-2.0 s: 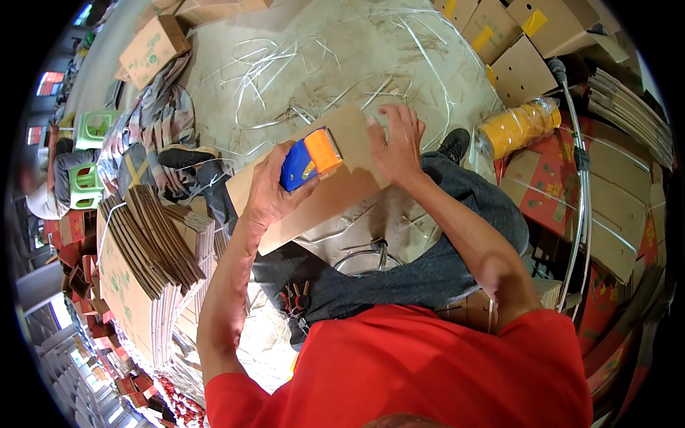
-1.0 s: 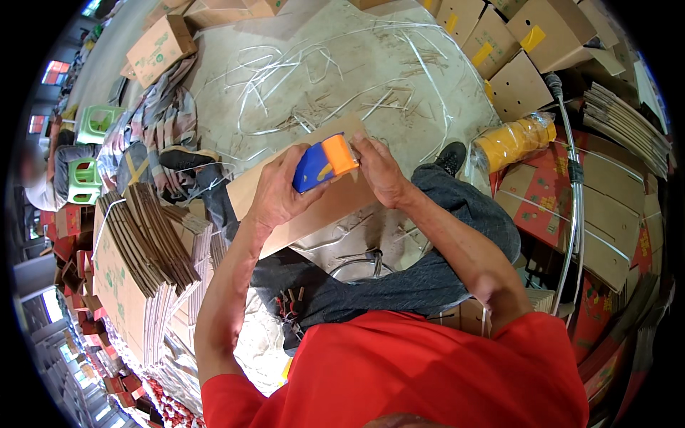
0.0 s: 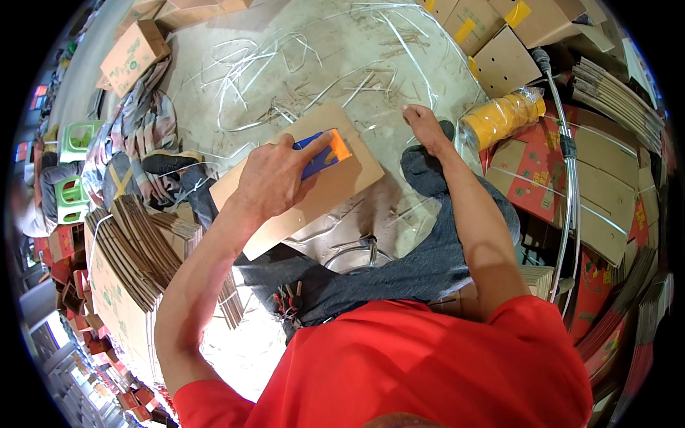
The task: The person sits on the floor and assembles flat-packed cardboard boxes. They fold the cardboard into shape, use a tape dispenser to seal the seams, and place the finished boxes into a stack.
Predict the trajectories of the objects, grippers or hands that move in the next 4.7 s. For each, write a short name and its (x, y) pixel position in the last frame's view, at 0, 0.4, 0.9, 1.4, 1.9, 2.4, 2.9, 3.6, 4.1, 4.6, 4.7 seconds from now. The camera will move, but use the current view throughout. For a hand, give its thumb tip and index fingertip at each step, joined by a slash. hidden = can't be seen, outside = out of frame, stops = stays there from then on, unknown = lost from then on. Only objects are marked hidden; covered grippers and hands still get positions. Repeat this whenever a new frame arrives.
blue and orange tape dispenser: (321, 153) (326, 148) (330, 148) (329, 148) (332, 146) (337, 153) (217, 233) (278, 152) (302, 132) (265, 217) (278, 214)
brown cardboard box with green print: (298, 180) (300, 176) (301, 178) (301, 174) (297, 182) (292, 187) (290, 182) (321, 150) (312, 131) (334, 151) (338, 147)
left hand: (313, 176)/(328, 134) (320, 171)/(333, 133) (320, 170)/(334, 134) (320, 171)/(335, 134) (324, 156)/(329, 142) (327, 153)/(331, 143) (218, 246)/(221, 214) (295, 165)/(291, 120) (313, 145)/(317, 109) (274, 225)/(274, 197) (280, 222)/(283, 198)
right hand: (402, 106)/(408, 121) (387, 121)/(391, 134) (357, 141)/(354, 151) (334, 113)/(324, 107) (360, 118)/(371, 119) (354, 122)/(360, 138) (360, 121)/(363, 137) (394, 82)/(389, 71) (390, 107)/(385, 62) (401, 85)/(417, 77) (396, 82)/(413, 68)

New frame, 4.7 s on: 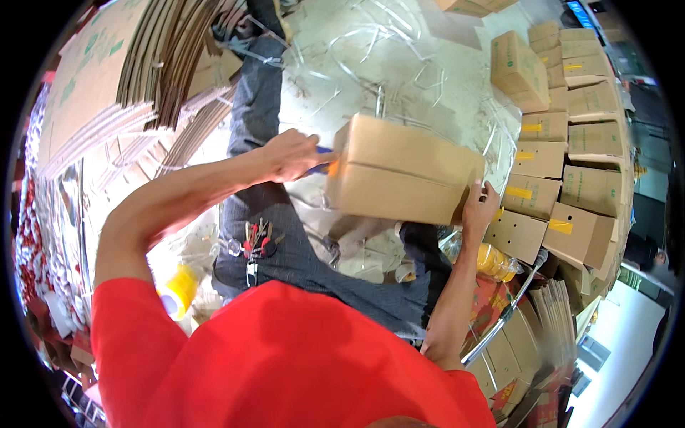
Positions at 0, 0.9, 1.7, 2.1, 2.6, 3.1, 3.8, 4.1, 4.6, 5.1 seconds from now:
blue and orange tape dispenser: (323, 162) (277, 126) (220, 199) (209, 207) stops
brown cardboard box with green print: (405, 171) (412, 173) (415, 186) (425, 187) (440, 199) (518, 154) hidden hidden hidden hidden
brown cardboard box with green print: (90, 66) (90, 66) (90, 66) (90, 66) (90, 66) (90, 66) (90, 66) (90, 66) (86, 62) (93, 52)
left hand: (311, 167)/(336, 155) (278, 153)/(267, 113) (224, 197)/(214, 185) (412, 135)/(405, 111) (376, 174)/(369, 165) (532, 225)/(541, 139) (284, 122)/(274, 80) (156, 103)/(131, 74) (128, 91)/(125, 51) (129, 91)/(148, 44)
right hand: (475, 182)/(486, 184) (487, 182)/(499, 189) (493, 203)/(498, 204) (496, 198)/(502, 203) (507, 221)/(501, 222) (515, 213)/(515, 205) (462, 197)/(467, 185) (458, 170)/(460, 161) (419, 151)/(422, 139) (414, 154)/(417, 144)

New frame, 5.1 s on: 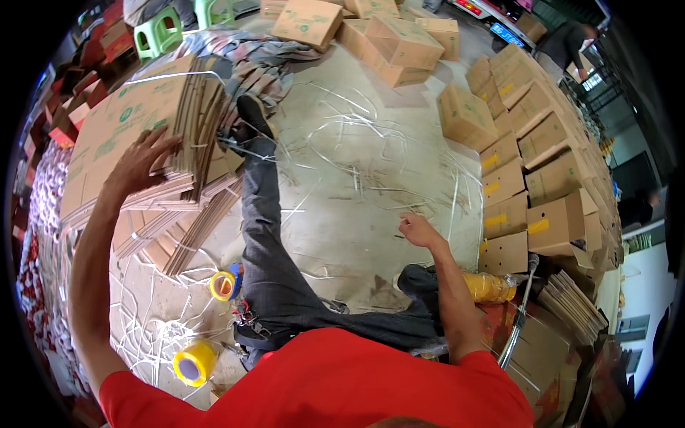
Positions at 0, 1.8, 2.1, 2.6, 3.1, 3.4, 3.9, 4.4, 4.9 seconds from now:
brown cardboard box with green print: (123, 131) (409, 239) (409, 246) (408, 247) (393, 216) (389, 218) (393, 217) stops
left hand: (155, 180)/(174, 139) (336, 236)/(334, 232) (326, 259)/(324, 258) (334, 248)/(318, 248) (323, 193)/(317, 184) (362, 228)/(349, 212) (370, 230)/(361, 207) (409, 200)/(414, 178) (405, 227)/(421, 220)
right hand: (401, 225)/(402, 216) (470, 218)/(474, 219) (472, 227)/(472, 219) (466, 236)/(460, 238) (427, 232)/(436, 224) (407, 229)/(411, 225) (449, 219)/(443, 216) (420, 245)/(421, 239) (418, 247)/(429, 235)

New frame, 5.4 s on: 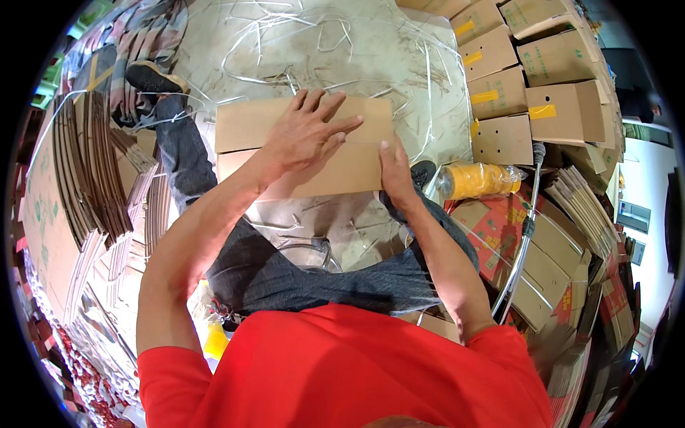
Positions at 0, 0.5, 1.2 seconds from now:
blue and orange tape dispenser: (195, 276) (195, 276) (202, 259)
brown cardboard box with green print: (305, 148) (307, 145) (316, 138)
left hand: (343, 135)/(360, 119) (278, 161)/(270, 135) (219, 262)/(208, 257)
right hand: (381, 143)/(380, 131) (395, 128)/(384, 127) (401, 124)/(390, 124)

